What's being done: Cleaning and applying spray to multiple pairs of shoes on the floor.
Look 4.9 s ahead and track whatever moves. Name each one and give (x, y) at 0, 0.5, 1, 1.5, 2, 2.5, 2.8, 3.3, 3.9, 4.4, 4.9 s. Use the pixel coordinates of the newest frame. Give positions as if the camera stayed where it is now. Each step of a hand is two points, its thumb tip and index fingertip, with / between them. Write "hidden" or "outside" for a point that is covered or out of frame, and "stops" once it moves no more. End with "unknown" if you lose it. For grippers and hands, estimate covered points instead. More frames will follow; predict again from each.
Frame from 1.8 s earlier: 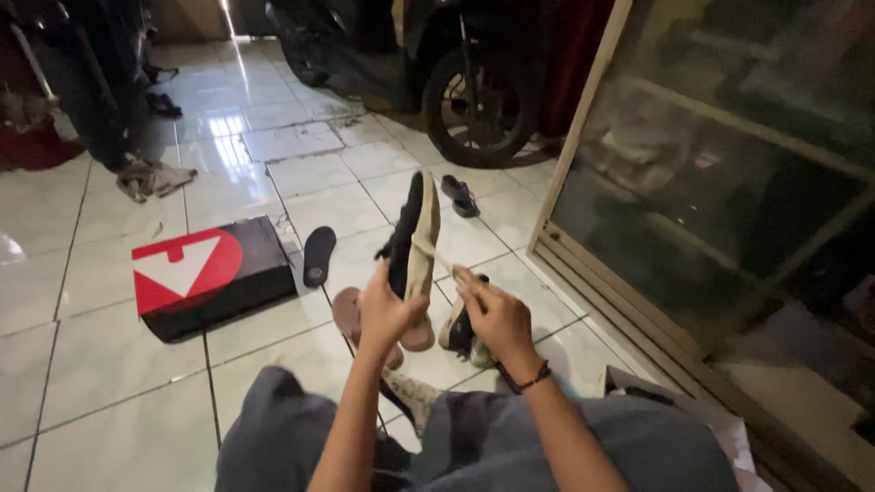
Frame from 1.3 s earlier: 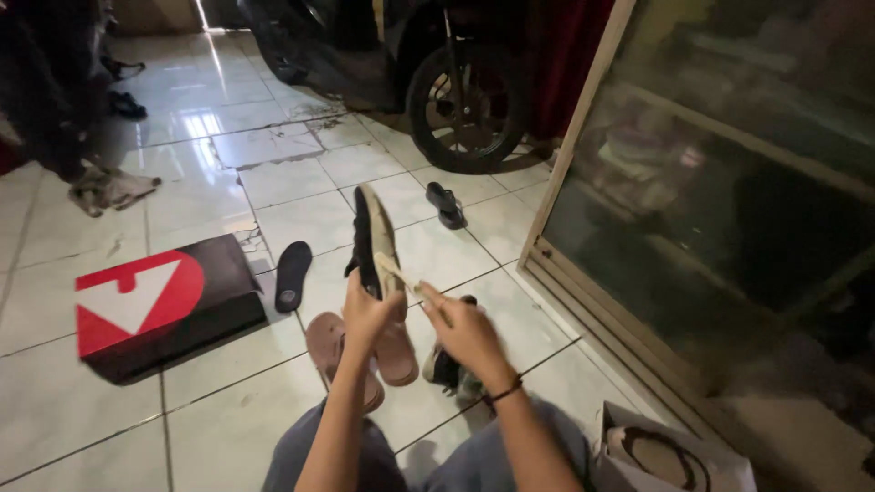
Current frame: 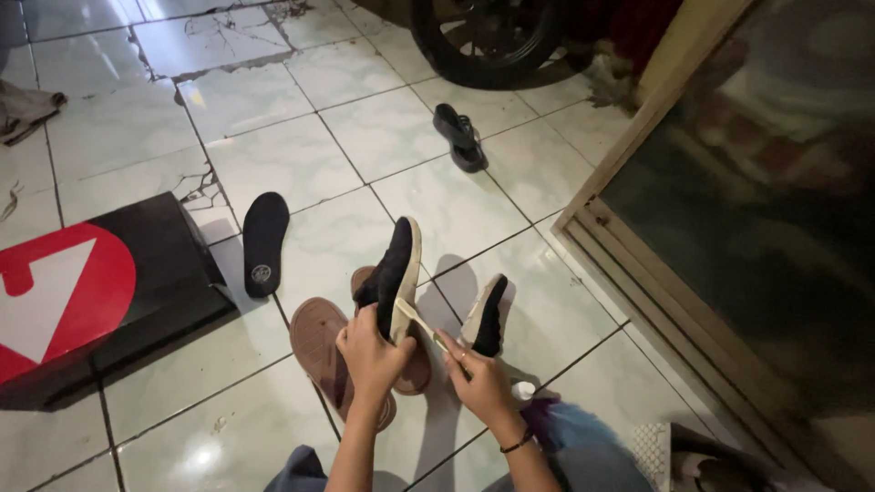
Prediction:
black sneaker with cream sole: (398, 276) (394, 289) (402, 304) (402, 302) (401, 306) stops
cream toothbrush: (428, 331) (428, 336) (433, 339) (429, 331) (432, 332) (433, 352) (433, 328) (436, 357) (440, 361) (446, 336) (445, 328)
left hand: (410, 339)/(377, 305) (409, 345)/(378, 316) (413, 347)/(387, 327) (417, 368)/(382, 313) (417, 376)/(392, 312) (417, 378)/(394, 313) (418, 376)/(393, 312) (415, 378)/(392, 312) (419, 378)/(393, 315) (417, 344)/(373, 317) (422, 353)/(412, 306)
right hand: (448, 352)/(442, 325) (449, 361)/(446, 339) (449, 365)/(445, 341) (442, 359)/(439, 333) (447, 363)/(442, 333) (450, 378)/(443, 356) (449, 353)/(445, 327) (458, 382)/(448, 356) (458, 390)/(447, 369) (457, 362)/(456, 340) (455, 357)/(455, 337)

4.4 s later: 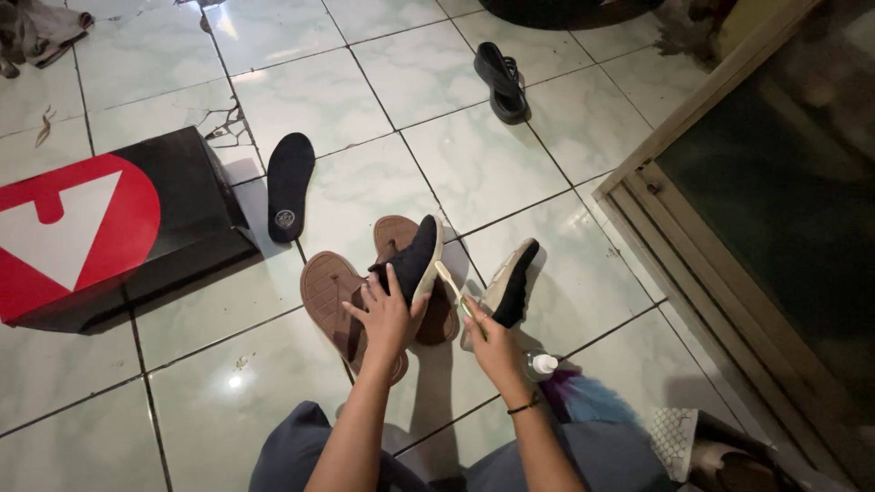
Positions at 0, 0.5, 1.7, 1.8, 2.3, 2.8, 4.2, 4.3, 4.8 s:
cream toothbrush: (458, 294) (457, 286) (456, 276) (459, 275) (455, 279) (458, 273) (460, 297) (460, 292) (458, 276)
left hand: (427, 298)/(386, 268) (432, 307)/(425, 260) (423, 317)/(424, 273) (423, 319)/(424, 274) (420, 318)/(422, 274) (421, 318)/(424, 273) (431, 320)/(438, 280) (430, 320)/(438, 280) (434, 317)/(432, 273)
right hand: (467, 321)/(467, 298) (464, 315)/(466, 295) (465, 304)/(464, 281) (467, 299)/(468, 280) (467, 307)/(466, 288) (466, 300)/(468, 281) (469, 326)/(470, 303) (469, 322)/(471, 298) (466, 302)/(467, 279)

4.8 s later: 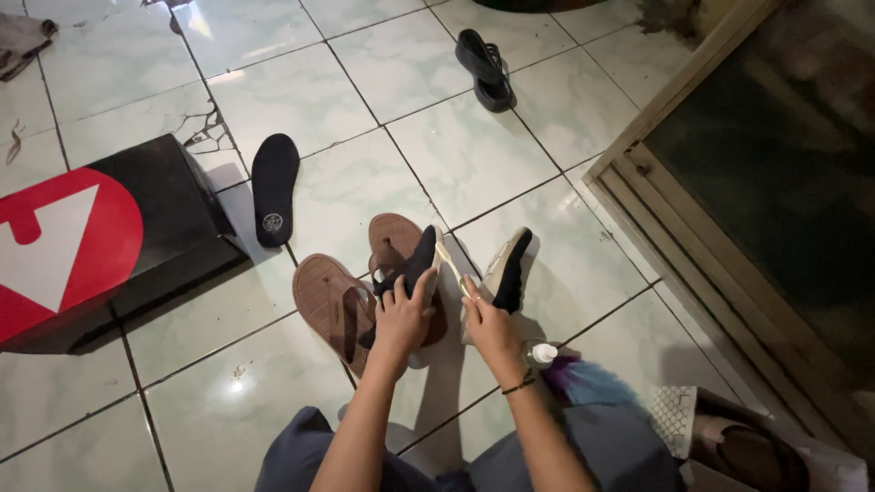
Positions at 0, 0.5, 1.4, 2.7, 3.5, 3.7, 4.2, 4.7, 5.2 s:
black sneaker with cream sole: (416, 267) (420, 268) (438, 258) (442, 254) (445, 256) (442, 250) (444, 223) (458, 226) (458, 226)
cream toothbrush: (455, 272) (456, 276) (450, 269) (466, 263) (497, 250) (445, 274) (458, 278) (460, 272) (452, 265)
left hand: (432, 314)/(428, 270) (432, 305)/(415, 264) (424, 290)/(413, 251) (441, 276)/(425, 254) (433, 274)/(427, 248) (421, 267)/(419, 243) (429, 302)/(422, 276) (429, 307)/(422, 286) (429, 311)/(423, 291)
right hand: (464, 298)/(465, 275) (468, 307)/(467, 284) (465, 303)/(467, 271) (478, 297)/(483, 272) (495, 293)/(505, 264) (461, 306)/(462, 277) (465, 306)/(468, 288) (467, 299)/(471, 280) (456, 292)/(478, 261)

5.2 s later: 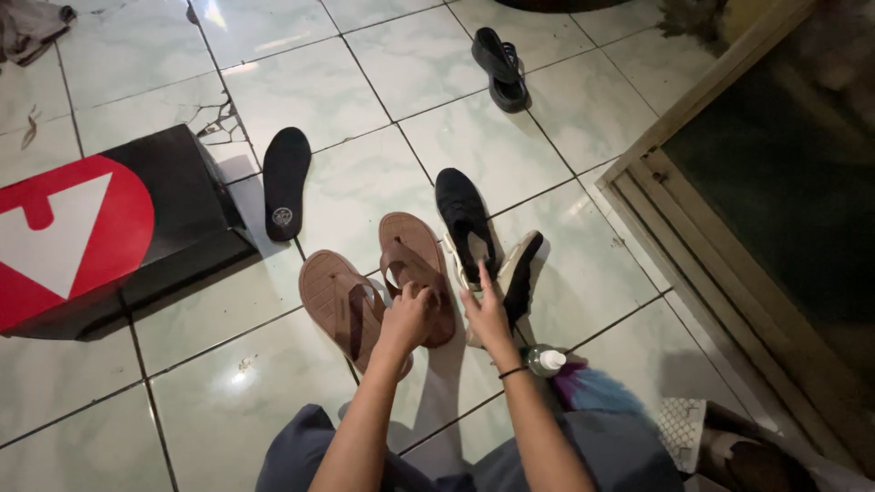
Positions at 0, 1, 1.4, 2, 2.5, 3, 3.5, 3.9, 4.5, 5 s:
black sneaker with cream sole: (466, 227) (473, 243) (449, 261) (398, 236) (410, 228) (411, 228) (407, 230) (406, 228) (410, 259) (413, 308)
cream toothbrush: (458, 265) (451, 275) (443, 262) (430, 267) (455, 283) (452, 284) (442, 291) (444, 282) (453, 309) (453, 361)
left hand: (433, 310)/(428, 290) (437, 316)/(432, 290) (460, 317)/(447, 260) (385, 246)/(358, 244) (405, 247)/(377, 237) (411, 251)/(383, 238) (397, 242)/(373, 239) (399, 243)/(376, 240) (404, 269)/(388, 264) (413, 332)/(408, 313)
right hand: (461, 292)/(484, 262) (454, 300)/(468, 287) (454, 297)/(455, 284) (447, 297)/(441, 287) (468, 315)/(471, 300) (462, 316)/(467, 303) (453, 322)/(458, 304) (455, 312)/(460, 297) (463, 354)/(469, 335) (461, 402)/(468, 382)

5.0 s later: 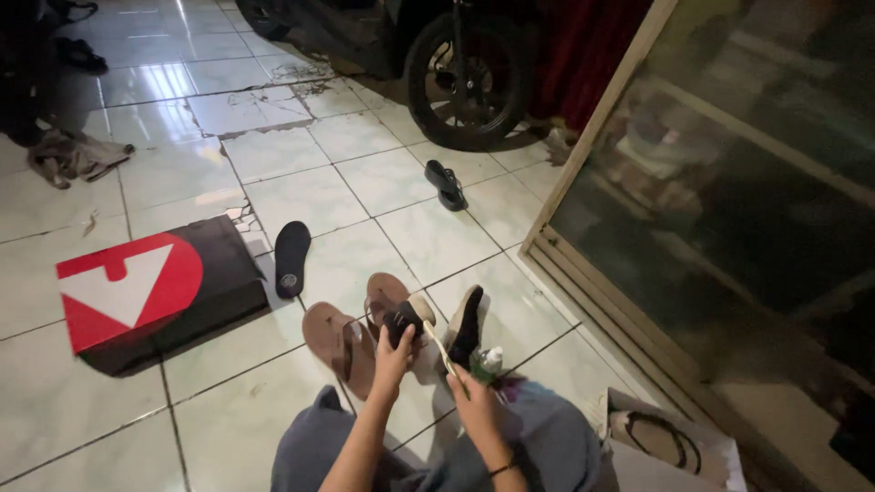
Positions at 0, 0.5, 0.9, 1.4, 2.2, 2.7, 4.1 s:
black sneaker with cream sole: (407, 320) (416, 333) (415, 330) (408, 320) (410, 321) (404, 323) (372, 339)
cream toothbrush: (442, 350) (445, 347) (453, 336) (443, 329) (430, 325) (424, 321) (386, 342)
left hand: (410, 330)/(405, 321) (422, 345)/(395, 339) (416, 340)/(390, 335) (414, 329)/(390, 308) (421, 336)/(410, 287) (417, 336)/(388, 297) (354, 367)/(327, 323)
right hand: (450, 377)/(454, 368) (456, 381)/(456, 366) (462, 365)/(464, 349) (454, 356)/(456, 342) (443, 350)/(445, 339) (434, 349)/(434, 338) (397, 360)/(396, 345)

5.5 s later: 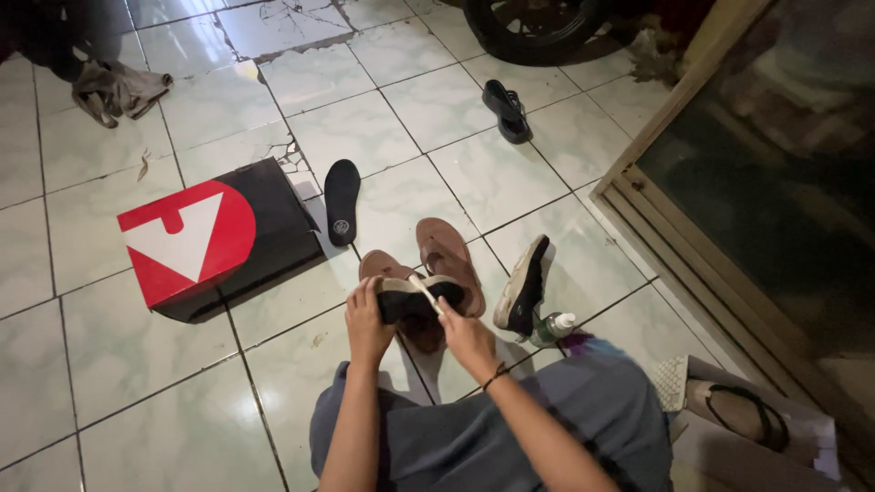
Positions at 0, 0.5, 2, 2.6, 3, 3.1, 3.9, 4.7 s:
cream toothbrush: (429, 298) (432, 298) (456, 295) (453, 306) (462, 293) (464, 297) (439, 300) (417, 305)
left hand: (393, 321)/(379, 277) (410, 309)/(373, 275) (410, 318)/(392, 280) (394, 310)/(367, 280) (394, 308)/(365, 280) (394, 309)/(366, 280) (404, 297)/(367, 275) (409, 311)/(390, 273)
right hand: (440, 319)/(439, 300) (441, 317)/(440, 298) (460, 314)/(462, 301) (459, 328)/(461, 317) (464, 308)/(466, 301) (466, 314)/(469, 299) (452, 327)/(452, 310) (428, 332)/(425, 309)

